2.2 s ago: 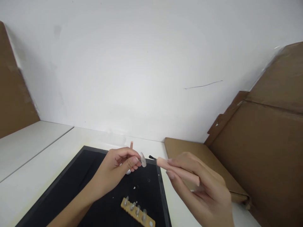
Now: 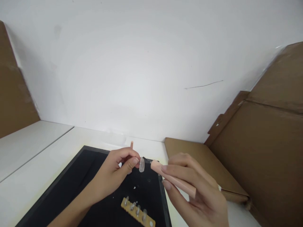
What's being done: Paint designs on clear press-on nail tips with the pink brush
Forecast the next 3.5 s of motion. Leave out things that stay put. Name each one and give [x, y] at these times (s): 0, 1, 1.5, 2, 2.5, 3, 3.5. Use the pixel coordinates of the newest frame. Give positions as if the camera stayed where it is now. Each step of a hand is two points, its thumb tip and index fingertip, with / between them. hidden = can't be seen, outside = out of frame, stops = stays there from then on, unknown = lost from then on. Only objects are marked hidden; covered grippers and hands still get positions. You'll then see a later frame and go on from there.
pink nail polish brush: [173, 178] [171, 175] [168, 182] [167, 185] [174, 176] [170, 174] [166, 177]
clear nail tip on metal stand: [142, 165] [141, 162] [144, 161] [145, 160] [143, 162] [144, 161] [141, 157]
left hand: [139, 157]/[139, 168] [138, 153]/[138, 164] [140, 153]/[140, 162] [140, 151]/[141, 161] [137, 156]/[137, 164] [138, 156]/[139, 162] [138, 150]/[138, 159]
right hand: [167, 174]/[158, 168] [165, 174]/[157, 170] [165, 182]/[153, 176] [164, 186]/[154, 183] [168, 175]/[159, 168] [165, 173]/[152, 167] [166, 179]/[151, 173]

